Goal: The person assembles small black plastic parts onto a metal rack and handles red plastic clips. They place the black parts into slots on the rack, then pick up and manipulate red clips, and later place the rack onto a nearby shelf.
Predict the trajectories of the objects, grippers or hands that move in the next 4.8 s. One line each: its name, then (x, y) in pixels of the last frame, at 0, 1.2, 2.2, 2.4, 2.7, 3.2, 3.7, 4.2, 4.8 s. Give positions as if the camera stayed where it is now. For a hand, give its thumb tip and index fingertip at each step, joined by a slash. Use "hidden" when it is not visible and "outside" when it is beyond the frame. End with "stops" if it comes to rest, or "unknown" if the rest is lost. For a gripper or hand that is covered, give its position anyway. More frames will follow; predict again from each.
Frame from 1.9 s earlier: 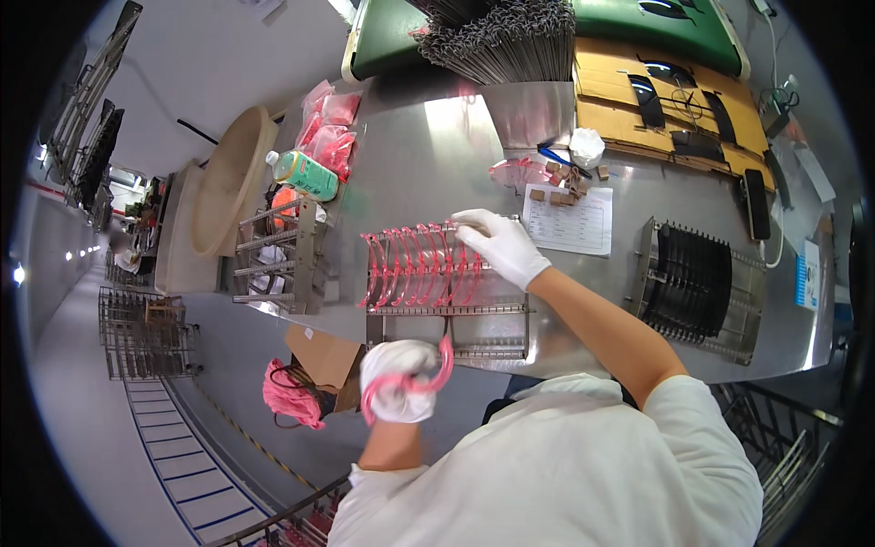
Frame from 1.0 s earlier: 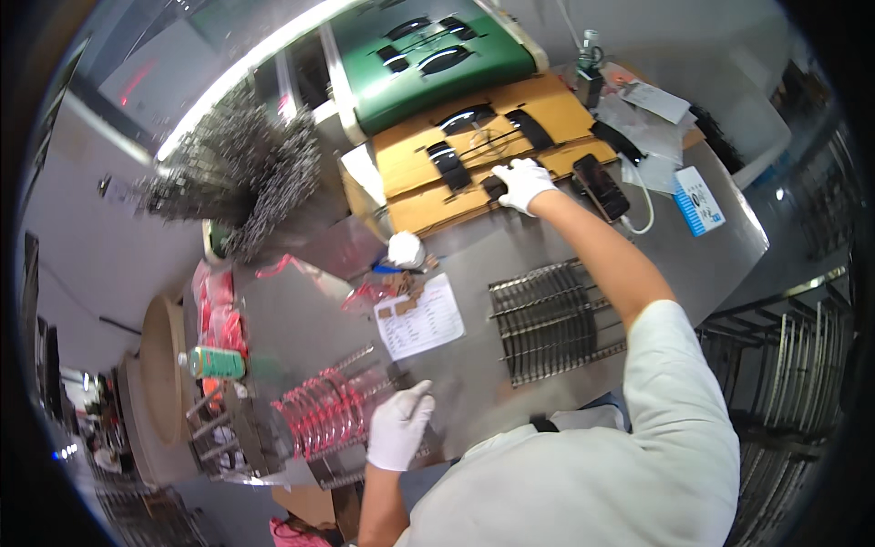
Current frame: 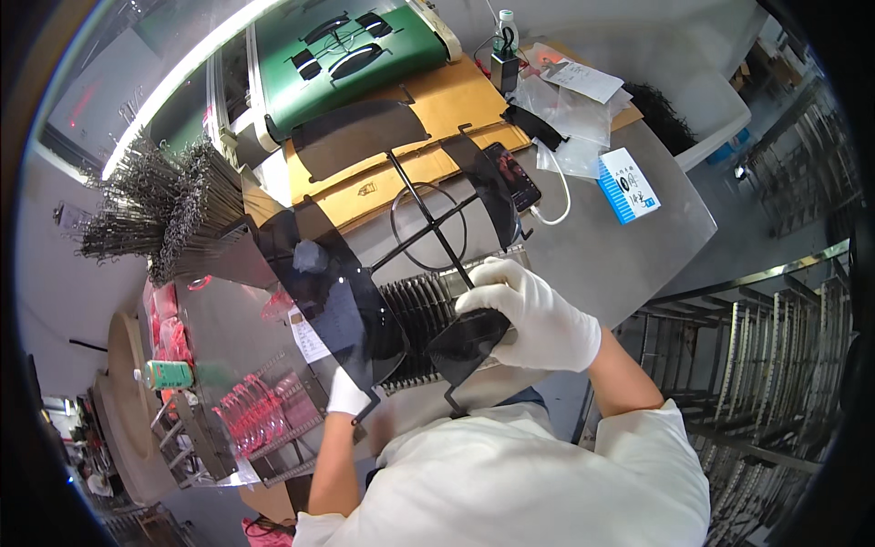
black ring-and-cross sprue: (432, 226) (250, 352) (352, 383) (334, 398) (275, 384) (288, 389) (374, 432) (319, 424) (311, 415)
black visor lens: (468, 345) (481, 302) (448, 332) (438, 341) (438, 341) (438, 341) hidden hidden hidden
black visor lens: (485, 185) (253, 260) (401, 294) (399, 352) (492, 291) (475, 304) (469, 311) (464, 318) (464, 318)
black visor lens: (358, 135) (128, 320) (225, 301) (262, 276) (214, 282) (217, 289) (388, 313) (485, 278) (490, 293)
black visor lens: (328, 294) (235, 467) (263, 452) (236, 423) (195, 431) (203, 436) (262, 383) (232, 343) (223, 346)
left hand: (370, 358)/(363, 333) (207, 352)/(200, 310) (301, 353)/(345, 323) (317, 413)/(337, 337) (242, 414)/(263, 318) (261, 416)/(281, 322) (316, 430)/(412, 378) (266, 398)/(362, 392) (247, 390)/(348, 388)
right hand: (491, 335)/(467, 304) (486, 295)/(472, 269) (407, 345)/(428, 254) (419, 379)/(387, 334) (495, 292)/(487, 308) (462, 319)/(477, 291) (424, 352)/(416, 271) (491, 312)/(481, 271) (490, 294)/(482, 307)

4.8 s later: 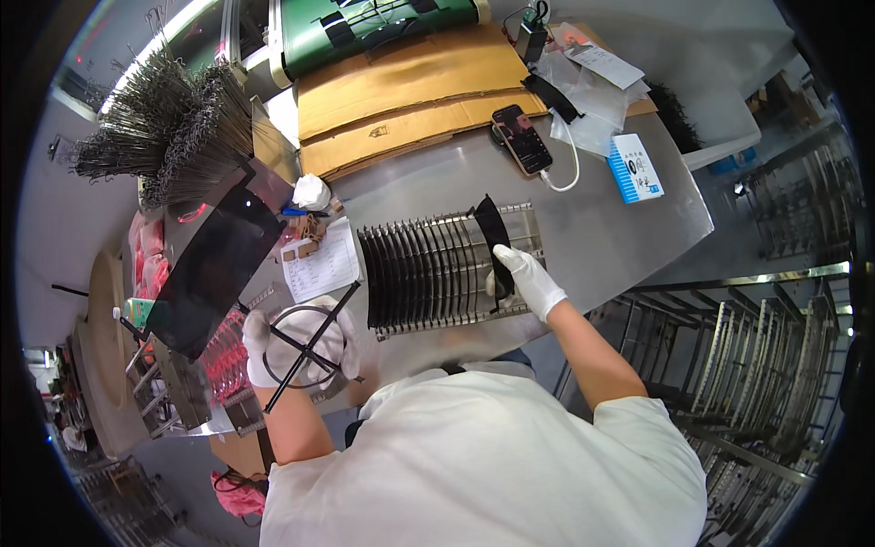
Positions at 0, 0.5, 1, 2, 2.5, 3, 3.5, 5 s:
black ring-and-cross sprue: (306, 349) (330, 346) (378, 379) hidden hidden hidden hidden hidden
black visor lens: (495, 246) (478, 260) hidden hidden hidden hidden hidden hidden
black visor lens: (216, 271) (245, 264) (378, 289) (501, 239) (494, 247) hidden hidden hidden
black ring-and-cross sprue: (376, 14) (376, 14) (376, 14) (376, 14) (376, 14) (376, 14) (376, 14) (346, 254)
black visor lens: (390, 33) (390, 33) (390, 33) (390, 33) (390, 33) (390, 33) (410, 47) (444, 334)
black visor lens: outside outside outside outside outside outside outside (414, 129)
black visor lens: outside outside outside outside outside outside outside (206, 175)
black visor lens: (338, 29) (338, 29) (338, 29) (338, 29) (338, 29) (338, 29) (338, 29) (268, 356)
left hand: (240, 316)/(345, 325) (273, 302)/(373, 332) (412, 347)/(408, 372) (488, 138)/(477, 57) (439, 281)/(423, 224) (501, 286)/(477, 215) (501, 277)/(475, 220) (329, 247)/(307, 176)
right hand: (496, 246)/(484, 261) (462, 268)/(493, 220) (429, 333)/(383, 259) (502, 245)/(492, 263) (484, 259)/(490, 244) (474, 196)/(491, 165) (388, 89)/(388, 77) (447, 320)/(403, 311)

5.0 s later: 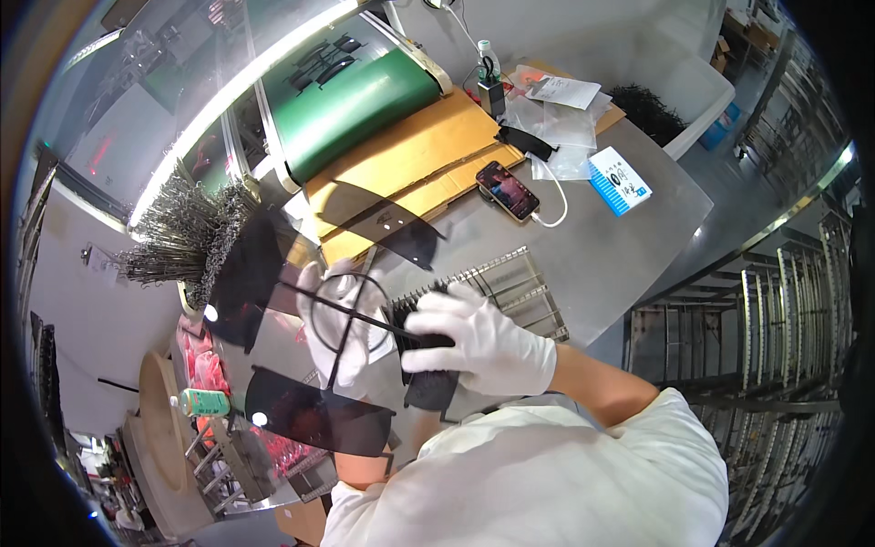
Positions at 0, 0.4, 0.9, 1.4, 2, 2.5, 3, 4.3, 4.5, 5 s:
black ring-and-cross sprue: (350, 313) (437, 302) (304, 326) (313, 333) (337, 332) (369, 358) (321, 356) (356, 349) (389, 374) (348, 384)
black visor lens: (429, 358) (489, 378) (507, 271) (504, 290) hidden hidden hidden hidden hidden hidden
black visor lens: (379, 222) (369, 199) (328, 239) (337, 251) (369, 253) (428, 322) (529, 282) hidden hidden hidden
black visor lens: (246, 278) (228, 283) (203, 291) (208, 292) (236, 278) (298, 262) (273, 260) (341, 250) (421, 285) (538, 268)
black visor lens: (317, 413) (487, 245) (279, 433) (276, 436) (284, 428) (284, 401) (240, 391) (253, 356) (294, 323) (264, 320)
left hand: (350, 318)/(324, 267) (457, 301)/(426, 247) (322, 351)/(265, 286) (328, 358)/(277, 290) (341, 355)/(307, 277) (360, 397)/(365, 306) (284, 371)/(312, 298) (296, 341)/(377, 300) (318, 349)/(425, 341) (278, 358)/(387, 361)
right hand: (459, 360)/(415, 357) (429, 325)/(421, 273) (525, 289)/(513, 259) (501, 299)/(504, 290) (466, 296)/(480, 239) (437, 350)/(407, 297) (525, 282)/(521, 305) (458, 301)/(464, 241) (439, 330)/(436, 246) (535, 273)/(524, 261)

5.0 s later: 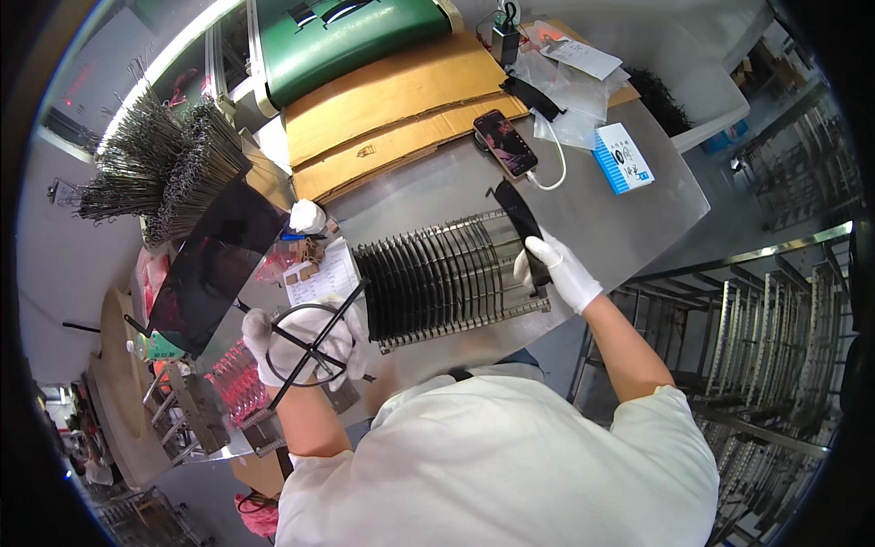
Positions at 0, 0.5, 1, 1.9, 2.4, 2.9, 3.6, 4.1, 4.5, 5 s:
black ring-and-cross sprue: (310, 349) (328, 347) (401, 368) hidden hidden hidden hidden hidden hidden hidden
black visor lens: (522, 230) (504, 249) hidden hidden hidden hidden hidden hidden hidden hidden
black visor lens: (216, 267) (232, 265) (389, 269) (513, 249) (506, 266) (506, 266) hidden hidden hidden hidden
left hand: (231, 312)/(356, 321) (254, 310)/(376, 322) (413, 316)/(433, 350) (513, 84)/(456, 9) (299, 286)/(305, 263) (286, 304)/(292, 285) (299, 302)/(306, 284) (285, 306)/(292, 287) (301, 297)/(308, 277) (294, 302)/(302, 284)
right hand: (527, 239)/(514, 222) (495, 263)/(510, 245) (430, 292)/(412, 211) (507, 248)/(501, 262) (488, 243)/(509, 192) (524, 221)/(535, 195) (536, 276)/(538, 258) (549, 272)/(552, 252) stops

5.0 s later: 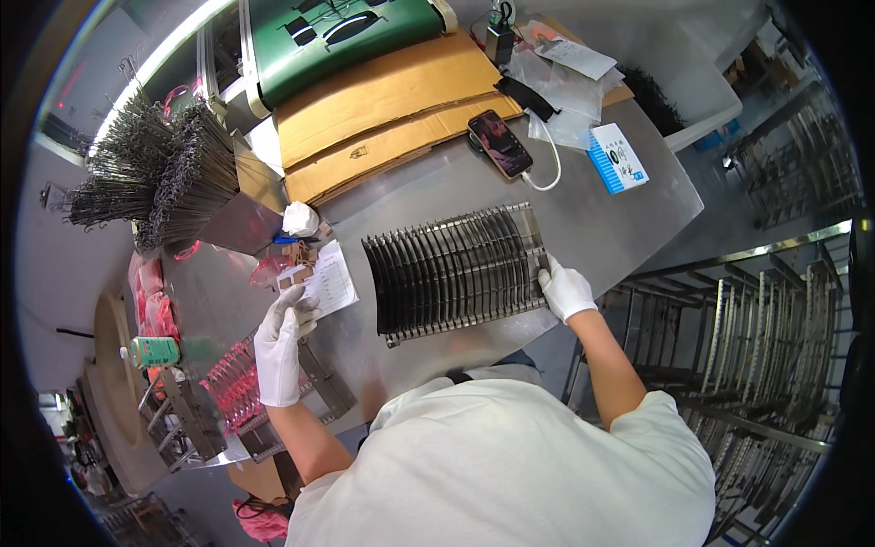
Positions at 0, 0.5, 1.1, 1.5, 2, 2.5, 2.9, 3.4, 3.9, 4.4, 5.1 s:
metal rack for black lenses: (457, 273) (456, 273) (456, 273) (456, 272) (456, 272) (474, 263) (474, 273) (459, 269) stops
curved pink plastic sprue: (186, 250) (186, 250) (186, 250) (186, 250) (186, 250) (186, 250) (203, 247) (244, 345) (316, 417) (309, 414) (327, 354)
pink glasses lens: hidden hidden hidden hidden hidden hidden hidden hidden (396, 355) (398, 355) (414, 359)
pink glasses lens: hidden hidden hidden hidden hidden hidden hidden hidden (293, 388) (297, 394) (302, 353)
left hand: (290, 307)/(298, 288) (285, 311)/(291, 290) (284, 309)/(290, 289) (283, 308)/(290, 289) (282, 308)/(290, 289) (224, 283)/(216, 279) (206, 251)/(198, 250) (175, 383)/(190, 371) (285, 421)/(299, 407) (296, 428)/(303, 414) (246, 410)/(256, 384)

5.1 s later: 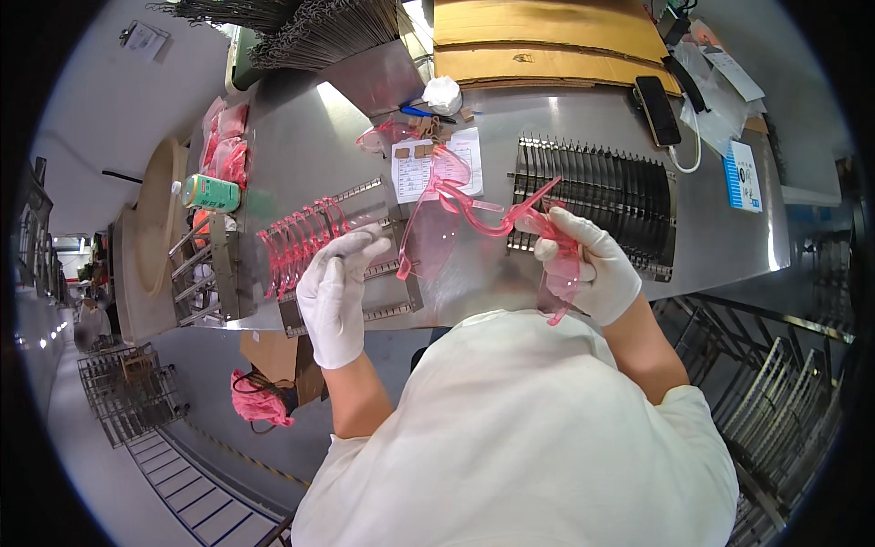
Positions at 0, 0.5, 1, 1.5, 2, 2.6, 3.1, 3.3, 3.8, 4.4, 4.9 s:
curved pink plastic sprue: (500, 219) (491, 216) (466, 215) (377, 278) (278, 274) (268, 293) (259, 279) (234, 293) (263, 285) (278, 272) (251, 278)
pink glasses lens: (562, 267) (557, 266) (537, 249) (448, 277) (350, 280) (363, 292) (375, 278) (401, 229) (355, 233) (364, 232) (374, 230)
pink glasses lens: (432, 219) (433, 211) (417, 171) (322, 318) (296, 326) (244, 317) (244, 280) (222, 305) (244, 274) (311, 300) (401, 224)
left hand: (334, 265)/(359, 238) (337, 267)/(361, 249) (419, 314)/(403, 306) (381, 304)/(388, 291) (309, 295)/(336, 295) (317, 305)/(310, 296) (291, 288)/(304, 295) (258, 304)/(276, 304) (275, 293)/(288, 295) (291, 282)/(292, 273) (262, 289)/(282, 289)
right hand: (563, 210)/(523, 225) (563, 209)/(519, 218) (524, 234)/(487, 219) (445, 300)/(402, 282) (383, 295)/(349, 259) (357, 287)/(339, 262) (352, 275)/(328, 256) (374, 214)/(383, 203) (356, 216)/(348, 201) (317, 264)/(306, 254) (380, 213)/(385, 208)

